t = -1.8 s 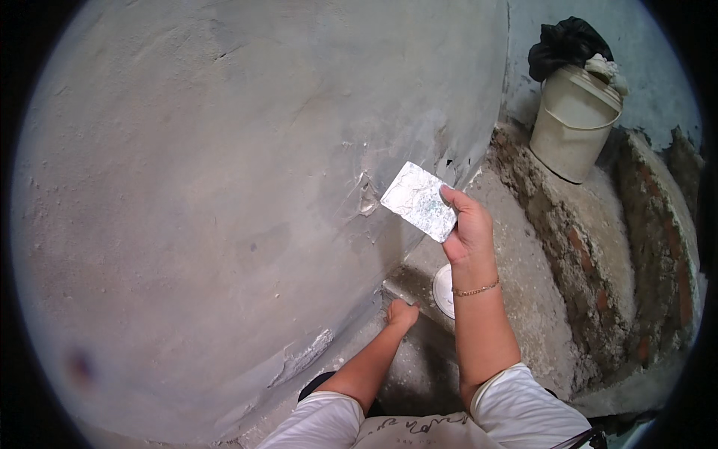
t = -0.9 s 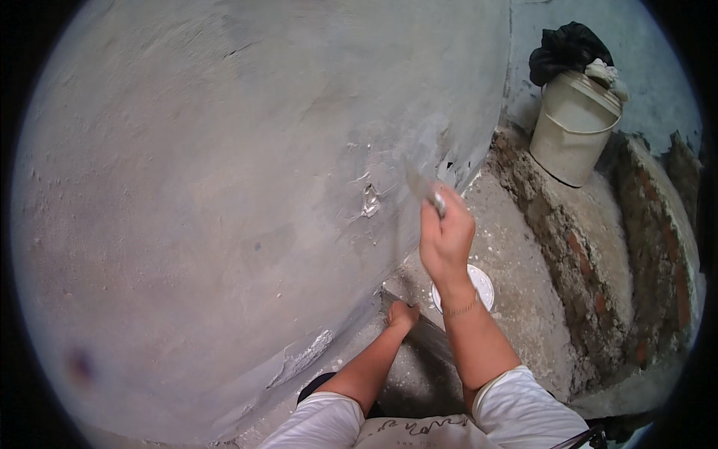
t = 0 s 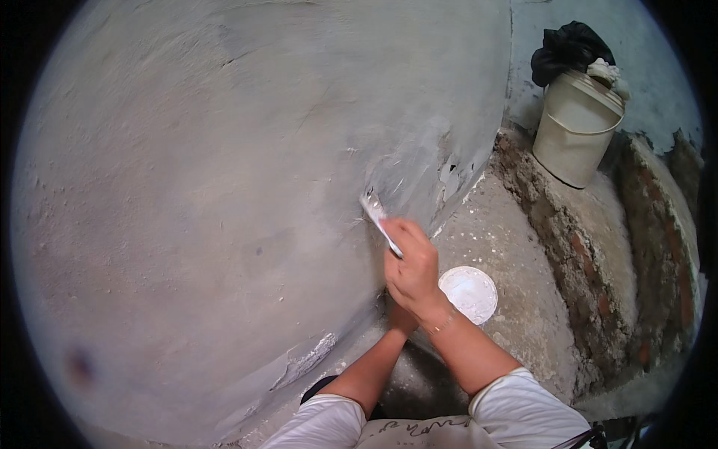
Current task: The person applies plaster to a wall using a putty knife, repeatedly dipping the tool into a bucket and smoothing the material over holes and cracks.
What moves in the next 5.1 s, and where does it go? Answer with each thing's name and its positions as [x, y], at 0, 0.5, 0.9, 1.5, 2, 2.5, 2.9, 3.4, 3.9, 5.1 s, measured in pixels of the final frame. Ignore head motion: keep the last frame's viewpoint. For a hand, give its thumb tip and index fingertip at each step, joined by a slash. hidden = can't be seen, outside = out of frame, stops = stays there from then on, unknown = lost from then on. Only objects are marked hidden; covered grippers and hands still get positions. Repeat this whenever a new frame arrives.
metal putty scraper: [380, 221] [386, 206] [442, 165] [416, 206] [403, 225] [431, 201] [440, 189] [379, 199] [446, 182] [381, 242]
left hand: [422, 304]/[409, 300] [426, 305]/[417, 302] [428, 308]/[415, 312] [424, 308]/[411, 313] [423, 308]/[411, 313] [424, 308]/[409, 313] [424, 307]/[412, 312] [427, 308]/[418, 309] [432, 307]/[420, 311] [423, 309]/[411, 309]
right hand: [396, 242]/[387, 215] [409, 227]/[399, 205] [441, 186]/[435, 164] [431, 215]/[424, 195] [425, 226]/[417, 207] [440, 216]/[432, 199] [446, 204]/[441, 186] [368, 231]/[374, 200] [448, 198]/[443, 176] [406, 249]/[394, 228]

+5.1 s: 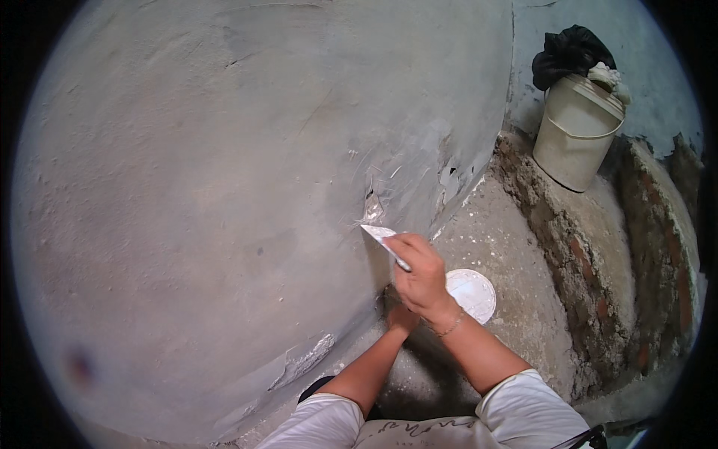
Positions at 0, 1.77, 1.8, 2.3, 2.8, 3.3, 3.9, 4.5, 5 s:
metal putty scraper: [385, 242] [352, 229] [356, 244] [424, 182] [436, 142] [459, 210] [429, 250] [439, 232] [470, 172]
right hand: [409, 250]/[398, 229] [377, 250]/[358, 224] [383, 262]/[364, 239] [434, 202]/[428, 185] [440, 163]/[435, 144] [445, 223]/[445, 209] [429, 250]/[433, 238] [440, 227]/[441, 216] [471, 171]/[473, 157]

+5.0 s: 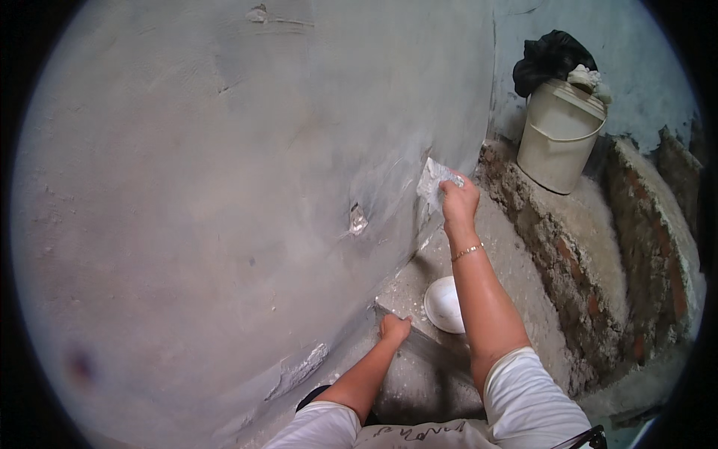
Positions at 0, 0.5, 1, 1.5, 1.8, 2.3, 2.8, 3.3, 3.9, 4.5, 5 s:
metal putty scraper: [439, 184] [418, 182] [362, 209] [413, 222] [375, 209] [361, 243] [356, 252] [372, 225] [413, 199] [419, 188] [397, 245]
right hand: [439, 183]/[441, 170] [411, 192]/[406, 179] [368, 235]/[365, 208] [412, 233]/[407, 213] [393, 217]/[385, 199] [378, 254]/[365, 235] [356, 277]/[349, 253] [383, 217]/[386, 210] [399, 208]/[404, 202] [413, 199]/[413, 191] [394, 253]/[393, 241]

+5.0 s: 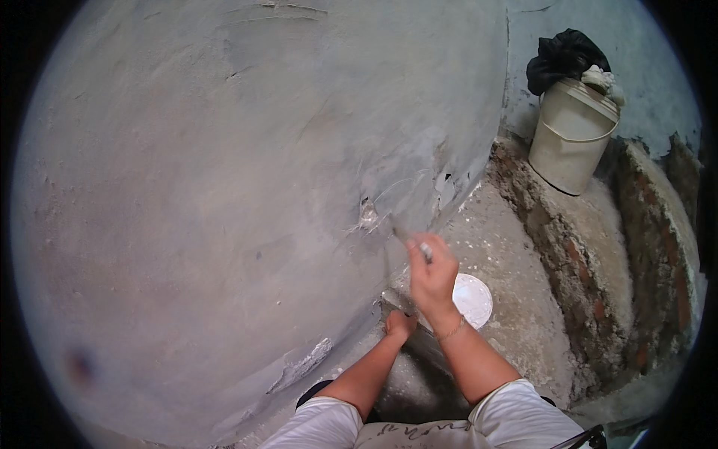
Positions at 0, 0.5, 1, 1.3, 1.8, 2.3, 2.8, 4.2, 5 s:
metal putty scraper: [409, 239] [401, 241] [383, 231] [447, 165] [447, 164] [381, 256] [346, 261] [456, 179] [440, 196]
left hand: [417, 315]/[405, 322] [415, 315]/[402, 320] [408, 317]/[396, 319] [420, 313]/[405, 318] [416, 315]/[403, 319] [415, 315]/[403, 316] [414, 318]/[401, 318] [413, 317]/[399, 325] [405, 319]/[390, 326]
right hand: [406, 247]/[406, 236] [408, 239]/[407, 234] [393, 219]/[392, 212] [447, 167]/[448, 163] [447, 163]/[449, 159] [394, 247]/[392, 235] [355, 259]/[356, 246] [456, 180]/[456, 177] [447, 194]/[443, 189]

